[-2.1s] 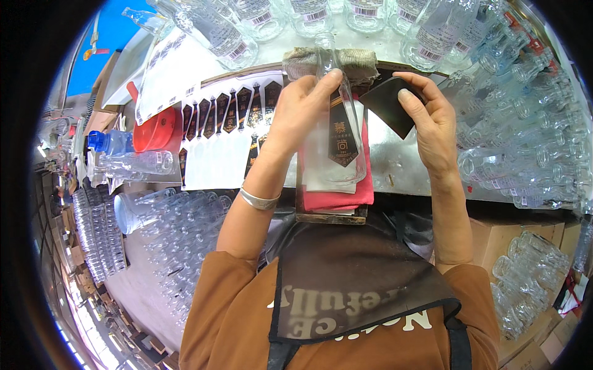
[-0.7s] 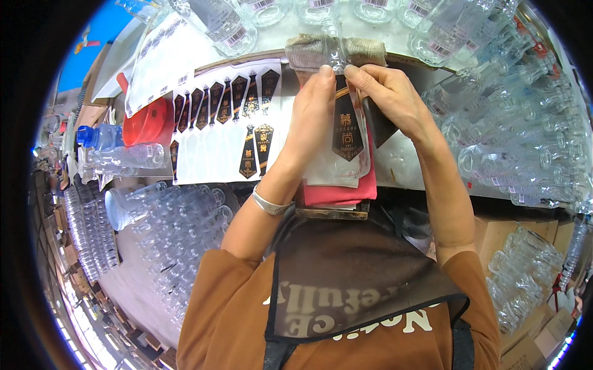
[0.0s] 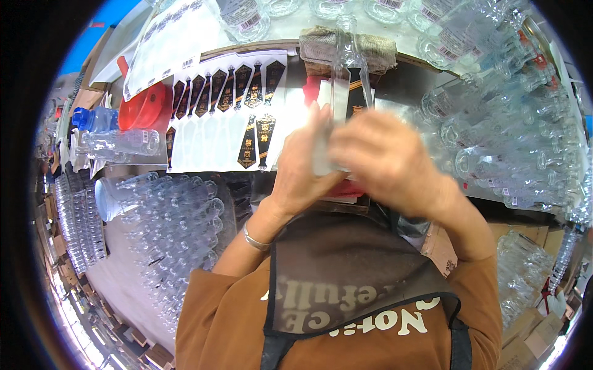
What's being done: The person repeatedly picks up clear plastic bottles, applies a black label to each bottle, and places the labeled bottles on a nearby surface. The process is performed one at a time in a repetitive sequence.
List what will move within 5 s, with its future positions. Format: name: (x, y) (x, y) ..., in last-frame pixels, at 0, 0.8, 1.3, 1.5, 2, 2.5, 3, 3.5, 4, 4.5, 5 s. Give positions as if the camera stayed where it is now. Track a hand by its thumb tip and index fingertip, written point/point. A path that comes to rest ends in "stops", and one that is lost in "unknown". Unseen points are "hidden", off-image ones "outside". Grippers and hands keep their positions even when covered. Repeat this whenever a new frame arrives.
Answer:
black scraper card: (385, 95) (382, 61) (369, 58) (361, 51) (373, 73) (397, 172) (412, 193) (404, 182) (400, 188) (415, 197) (410, 186)
left hand: (344, 172)/(318, 107) (332, 166)/(303, 98) (332, 166)/(319, 104) (334, 166)/(320, 105) (336, 166)/(305, 98) (368, 170)/(335, 95) (234, 61)/(199, 42) (224, 17)/(227, 10) (219, 18)/(217, 14) (136, 68)/(125, 69) (130, 113)/(129, 115)
right hand: (351, 155)/(333, 150) (380, 71)/(377, 56) (368, 51)/(364, 30) (362, 36)/(359, 17) (375, 90)/(368, 74) (395, 120)/(369, 132) (405, 147)/(407, 132) (400, 139)/(403, 124) (395, 146)/(397, 131) (408, 149)/(410, 136) (401, 142)/(402, 130)

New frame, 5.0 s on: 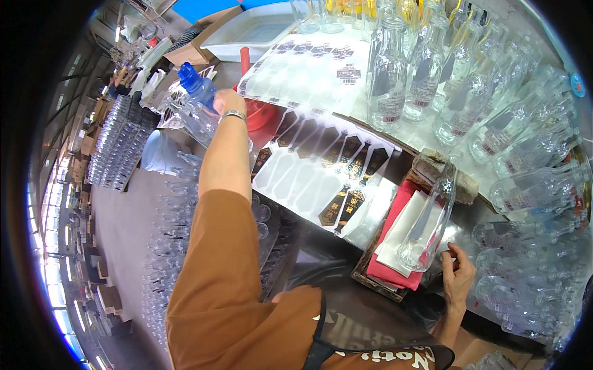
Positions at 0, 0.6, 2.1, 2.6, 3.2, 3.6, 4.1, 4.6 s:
black scraper card: (437, 291) (437, 291) hidden (423, 293) (427, 272) (428, 271) (458, 210) (444, 173)
clear barcode label: (348, 74) (354, 74) (424, 227) (425, 223) (422, 218) (423, 217) (425, 221) (430, 221)
left hand: (231, 103)/(229, 103) (355, 78)/(350, 74) (402, 271)/(423, 251) (420, 234)/(435, 204) (416, 232)/(431, 206) (418, 233)/(432, 207) (419, 234)/(429, 192) (408, 264)/(404, 193)
right hand: (446, 255)/(451, 246) (447, 258)/(453, 249) (411, 262)/(440, 232) (419, 265)/(443, 233) (431, 230)/(435, 212) (433, 227)/(436, 209) (464, 212)/(469, 193) (451, 183)/(452, 169)

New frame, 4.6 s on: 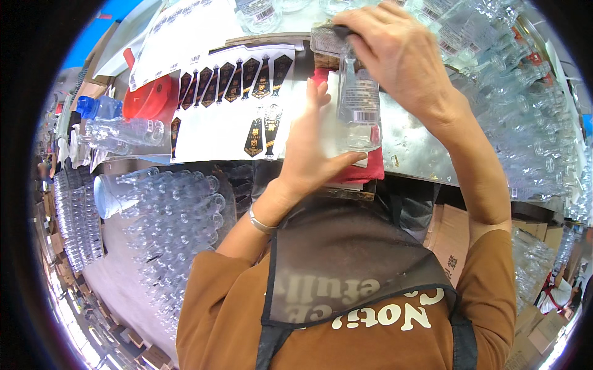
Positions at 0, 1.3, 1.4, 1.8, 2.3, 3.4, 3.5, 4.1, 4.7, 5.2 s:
clear glass bottle: (358, 92) (356, 90) (355, 92) (355, 90) (373, 98) (551, 222) (551, 222) hidden hidden hidden
black scraper card: (341, 32) (376, 61) (345, 83) (396, 49) (439, 93) hidden hidden (505, 290) (377, 179) (383, 177)
clear glass bottle: hidden hidden hidden hidden hidden hidden hidden (504, 257) (354, 85) (352, 94)
clear barcode label: (361, 99) (356, 102) (356, 115) (355, 103) (354, 114) (539, 220) (542, 223) hidden hidden hidden
left hand: (361, 156)/(310, 78) (356, 155)/(308, 83) (357, 157)/(308, 85) (354, 156)/(308, 84) (319, 65)/(336, 63) (407, 146)/(408, 103) (408, 147)/(409, 105) (407, 198)/(430, 147) (337, 110)/(325, 82) (315, 133)/(301, 98)
right hand: (356, 40)/(348, 24) (373, 66)/(372, 54) (352, 80)/(353, 70) (395, 57)/(397, 44) (407, 51)/(397, 47) (539, 221)/(558, 223) (547, 239)/(561, 244) (519, 253)/(523, 249) (358, 126)/(372, 93) (371, 125)/(369, 105)

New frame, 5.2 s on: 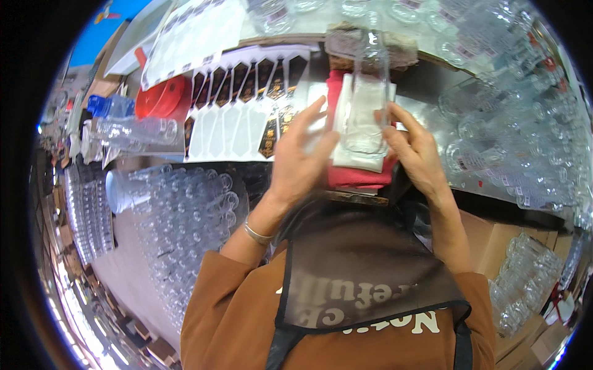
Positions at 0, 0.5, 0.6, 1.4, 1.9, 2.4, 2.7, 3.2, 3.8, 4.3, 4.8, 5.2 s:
black scraper card: (398, 182) (421, 191) (424, 190) (406, 119) (411, 117) (409, 182) (408, 181) (407, 181) (417, 140) (417, 116) (412, 86) (398, 40)
black tie-shaped label: (269, 137) (266, 143) (259, 114) (376, 103) (380, 104) (379, 104) (378, 104) (377, 105) (379, 107) stops
left hand: (331, 137)/(318, 100) (253, 146)/(258, 143) (247, 115)/(260, 115) (375, 123)/(378, 78) (379, 126)/(370, 70) (362, 121)/(351, 88) (369, 123)/(350, 86) (368, 124)/(350, 86) (370, 102)/(362, 56) (375, 101)/(371, 60) (374, 100)/(356, 48) (378, 101)/(348, 42)
right hand: (388, 130)/(386, 109) (418, 142)/(413, 126) (419, 139)/(414, 124) (384, 57)/(379, 71) (388, 60)/(379, 70) (393, 131)/(389, 105) (388, 128)/(390, 101) (387, 128)/(390, 103) (437, 110)/(417, 111) (425, 107)/(423, 90) (419, 77)/(418, 57) (402, 33)/(395, 13)

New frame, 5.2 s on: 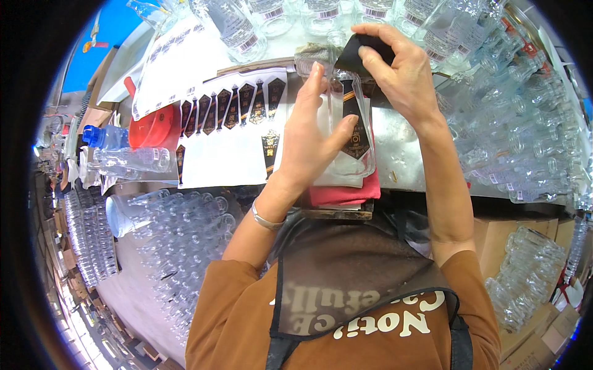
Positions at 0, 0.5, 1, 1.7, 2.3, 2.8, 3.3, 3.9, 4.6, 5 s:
black scraper card: (361, 55) (342, 152) (377, 65) (363, 71) (398, 101) (380, 129) (386, 130) (391, 152) (396, 178) (401, 197)
black tie-shaped label: (353, 125) (351, 110) (352, 117) (353, 125) (348, 131) (348, 129) (349, 125) (350, 106) (341, 123) (348, 117)
left hand: (350, 119)/(314, 64) (343, 178)/(307, 108) unknown
right hand: (365, 47)/(356, 28) (358, 138)/(347, 124) (374, 89)/(369, 70) (368, 81)/(363, 61) (411, 85)/(403, 73) (345, 70)/(357, 98) (367, 77)/(356, 94) (345, 152)/(331, 143) (391, 126)/(367, 137) (388, 153)/(392, 133)

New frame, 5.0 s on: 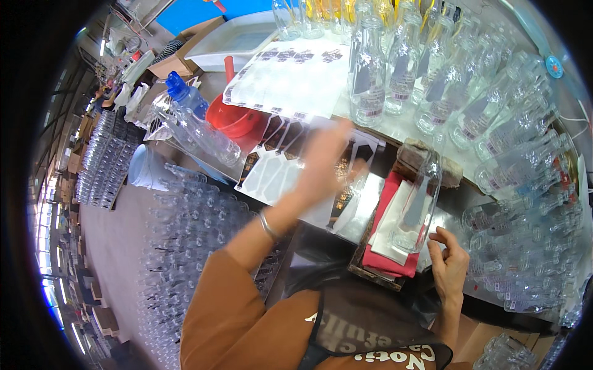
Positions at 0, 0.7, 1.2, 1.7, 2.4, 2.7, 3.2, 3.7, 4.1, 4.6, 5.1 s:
black scraper card: (426, 280) (427, 272) hidden hidden (424, 260) (424, 258) (446, 202) (447, 163) (451, 170) (455, 177) (421, 232)
clear barcode label: (334, 56) (318, 97) (408, 153) (427, 218) (423, 216) (422, 214) (427, 217) (422, 215) stops
left hand: (361, 165)/(344, 120) (326, 127)/(325, 100) (385, 184)/(391, 156) (406, 227)/(423, 205) (410, 220)/(424, 191) (411, 220)/(424, 189) (412, 221)/(425, 191) (403, 252)/(393, 183) (406, 253)/(384, 181) (391, 249)/(384, 182) (389, 250)/(387, 186)
right hand: (430, 244)/(438, 230) (433, 236)/(438, 223) (401, 252)/(425, 220) (400, 250)/(426, 217) (421, 218)/(422, 203) (430, 212)/(424, 203) (452, 202)/(455, 188) (440, 179)/(441, 164) (409, 216)/(406, 209) (442, 200)/(443, 188) (430, 229)/(433, 216)

